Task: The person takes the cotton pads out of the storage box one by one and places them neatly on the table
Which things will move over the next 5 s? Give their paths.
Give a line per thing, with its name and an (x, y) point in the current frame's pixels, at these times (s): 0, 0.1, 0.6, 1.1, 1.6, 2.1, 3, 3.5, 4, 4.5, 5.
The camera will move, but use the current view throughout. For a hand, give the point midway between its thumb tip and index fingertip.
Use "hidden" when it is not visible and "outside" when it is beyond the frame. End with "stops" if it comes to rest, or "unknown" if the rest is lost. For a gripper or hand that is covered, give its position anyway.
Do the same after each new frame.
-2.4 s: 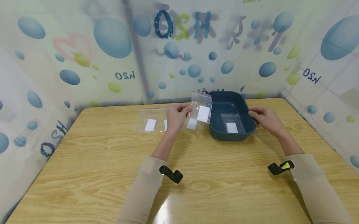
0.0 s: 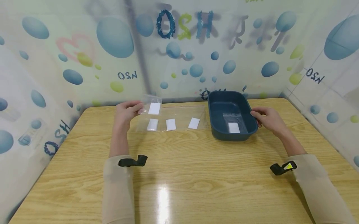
cotton pad in clear zip bag: (152, 105) (150, 105) (139, 108) (131, 113) (126, 117) (125, 121) (129, 121) stops
left hand: (139, 103) (137, 104) (127, 106) (121, 110) (117, 115) (115, 120) (116, 119) (113, 114) (117, 107) (123, 101) (133, 98)

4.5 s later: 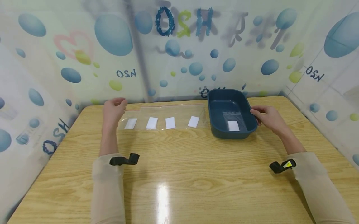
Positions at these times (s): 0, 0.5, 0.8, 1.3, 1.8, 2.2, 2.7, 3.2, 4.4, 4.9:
left hand: (122, 99) (132, 97) (141, 97) (151, 95) (164, 95) (174, 98) (185, 101) (196, 104) (219, 109) (224, 109)

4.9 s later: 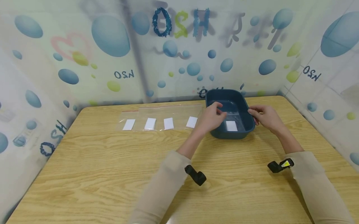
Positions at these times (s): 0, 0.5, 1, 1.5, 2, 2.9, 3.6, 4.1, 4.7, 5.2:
cotton pad in clear zip bag: (232, 122) (232, 122) (232, 122) (232, 122) (233, 122) (235, 120) (235, 118) (235, 116) (238, 111) (238, 112)
left hand: (222, 109) (224, 111) (223, 112) (223, 113) (226, 115) (222, 119) (227, 116) (228, 112) (231, 108) (230, 109)

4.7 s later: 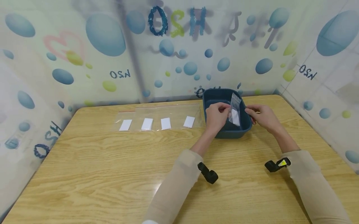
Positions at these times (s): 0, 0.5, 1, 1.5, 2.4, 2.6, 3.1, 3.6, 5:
cotton pad in clear zip bag: (235, 110) (235, 112) (231, 113) (224, 112) (211, 115) (208, 117) (199, 122) (193, 128) (180, 143)
left hand: (228, 107) (227, 109) (222, 111) (215, 110) (201, 114) (198, 115) (190, 121) (184, 126) (169, 142)

